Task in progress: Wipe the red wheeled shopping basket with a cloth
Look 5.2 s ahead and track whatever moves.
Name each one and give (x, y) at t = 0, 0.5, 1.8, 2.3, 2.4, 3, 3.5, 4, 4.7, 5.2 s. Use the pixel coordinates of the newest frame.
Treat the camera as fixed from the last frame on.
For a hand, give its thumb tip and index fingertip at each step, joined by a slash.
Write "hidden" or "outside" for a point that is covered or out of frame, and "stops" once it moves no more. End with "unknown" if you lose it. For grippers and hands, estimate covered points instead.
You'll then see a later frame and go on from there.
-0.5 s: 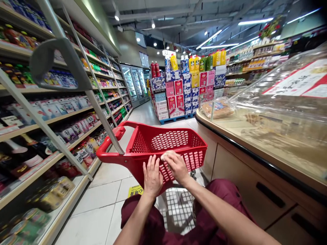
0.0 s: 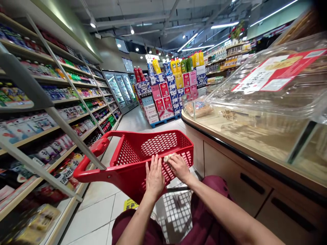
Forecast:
small off-white cloth: (168, 159) (181, 157) (180, 151) (173, 148) (186, 145) (175, 150) (175, 147) (180, 145) (155, 165) (169, 155)
left hand: (159, 173)/(161, 159) (166, 168)/(169, 155) (158, 169)/(157, 157) (160, 171)/(158, 157) (160, 171)/(158, 157) (159, 171)/(158, 157) (159, 173)/(158, 158) (151, 173)/(150, 159) (156, 166)/(157, 166) (141, 174)/(140, 161)
right hand: (170, 164)/(166, 162) (182, 160)/(178, 157) (182, 150)/(175, 148) (183, 153)/(174, 148) (186, 150)/(178, 146) (172, 157)/(164, 151) (186, 151)/(178, 146) (183, 153)/(175, 146) (157, 176)/(151, 164) (178, 155)/(170, 151)

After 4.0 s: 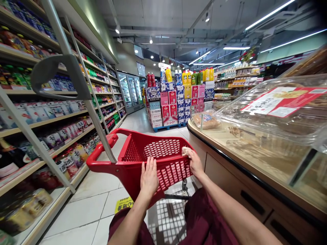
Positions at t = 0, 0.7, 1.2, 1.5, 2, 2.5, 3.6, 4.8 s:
red wheeled shopping basket: (151, 162) (155, 163) (157, 162) (155, 163) (154, 162) (150, 168) (152, 163) (152, 162)
small off-white cloth: (185, 151) (161, 165) (174, 159) (186, 157) (164, 158) (114, 147) (150, 161) (160, 144)
left hand: (155, 173)/(156, 160) (163, 166)/(164, 167) (147, 171)/(147, 160) (148, 176)/(148, 160) (154, 176)/(153, 160) (104, 177)/(100, 162) (132, 157)/(132, 148) (146, 165)/(145, 148)
right hand: (187, 159)/(180, 151) (162, 176)/(158, 164) (183, 160)/(175, 155) (189, 160)/(183, 151) (173, 164)/(165, 155) (122, 152)/(110, 142) (161, 164)/(150, 154) (163, 144)/(154, 139)

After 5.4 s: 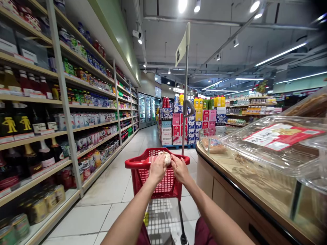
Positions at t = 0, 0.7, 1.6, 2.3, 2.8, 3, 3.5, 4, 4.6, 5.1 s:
small off-white cloth: (167, 159) (146, 160) (163, 162) (142, 161) (147, 162) (159, 163) (142, 159) (151, 160) (149, 160) (141, 160)
left hand: (165, 164)/(166, 156) (148, 164)/(150, 158) (159, 165)/(162, 160) (147, 162)/(147, 158) (150, 161)/(151, 157) (158, 165)/(159, 159) (149, 162)/(151, 157) (152, 163)/(153, 158) (150, 164)/(153, 158) (146, 162)/(147, 157)
right hand: (171, 159)/(169, 152) (170, 163)/(169, 154) (170, 164)/(170, 154) (169, 166)/(169, 156) (168, 166)/(169, 156) (169, 167)/(169, 156) (169, 165)/(169, 155) (167, 162)/(167, 153) stops

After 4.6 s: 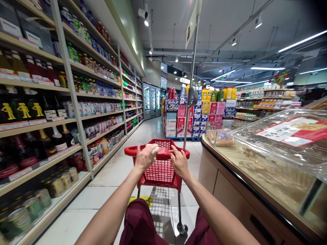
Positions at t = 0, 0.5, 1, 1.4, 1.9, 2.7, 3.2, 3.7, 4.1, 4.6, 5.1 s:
red wheeled shopping basket: (159, 163) (160, 162) (160, 162) (161, 162) (164, 163) (156, 161) (156, 162) (158, 163) (164, 165) (168, 166) (169, 166)
small off-white cloth: (155, 149) (147, 149) (163, 153) (155, 150) (160, 153) (159, 160) (171, 156) (169, 160) (165, 162) (142, 164) (150, 165)
left hand: (156, 153)/(159, 148) (152, 150)/(152, 146) (158, 154)/(160, 149) (154, 150)/(154, 147) (161, 155)/(162, 150) (163, 158)/(164, 153) (169, 160)/(171, 154) (168, 161)/(170, 156) (163, 166)/(167, 161) (145, 169)/(148, 163) (145, 172)/(149, 165)
right hand: (172, 153)/(170, 145) (172, 152)/(171, 144) (169, 152)/(168, 145) (172, 155)/(170, 147) (178, 152)/(174, 146) (181, 154)/(177, 153) (185, 155)/(182, 154) (186, 154)/(183, 156) (182, 159)/(180, 158) (179, 164)/(176, 161) (181, 166)/(179, 163)

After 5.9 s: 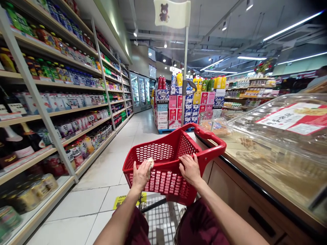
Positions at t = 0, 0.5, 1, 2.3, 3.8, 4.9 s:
red wheeled shopping basket: (168, 165) (165, 165) (165, 165) (162, 166) (160, 164) (160, 162)
small off-white cloth: (150, 165) (140, 165) hidden (136, 166) (158, 163) (200, 147)
left hand: (144, 171)/(149, 164) (138, 173)/(142, 165) unknown
right hand: (181, 163)/(178, 158) (185, 160)/(182, 155) (187, 159)/(183, 154) (184, 159)/(180, 155) (164, 163)/(159, 159) (204, 163)/(197, 156)

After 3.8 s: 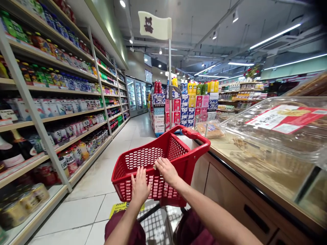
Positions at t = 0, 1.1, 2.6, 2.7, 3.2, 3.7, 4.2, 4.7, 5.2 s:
small off-white cloth: (156, 165) (196, 149) (188, 167) (191, 150) (174, 165) (149, 188) (120, 186) (139, 175) (155, 187)
left hand: (148, 182)/(146, 169) (147, 180)/(145, 168) (158, 191)/(162, 175) (158, 191)/(162, 175) (152, 196)/(157, 179) (128, 200)/(128, 183) (114, 205)/(109, 190) (130, 197)/(128, 181) (140, 195)/(141, 179)
right hand: (161, 166)/(157, 162) (200, 164)/(193, 158) (193, 174)/(187, 167) (194, 167)/(189, 159) (180, 176)/(173, 170) (149, 192)/(142, 188) (125, 198)/(118, 194) (143, 188)/(137, 184) (157, 189)/(150, 186)

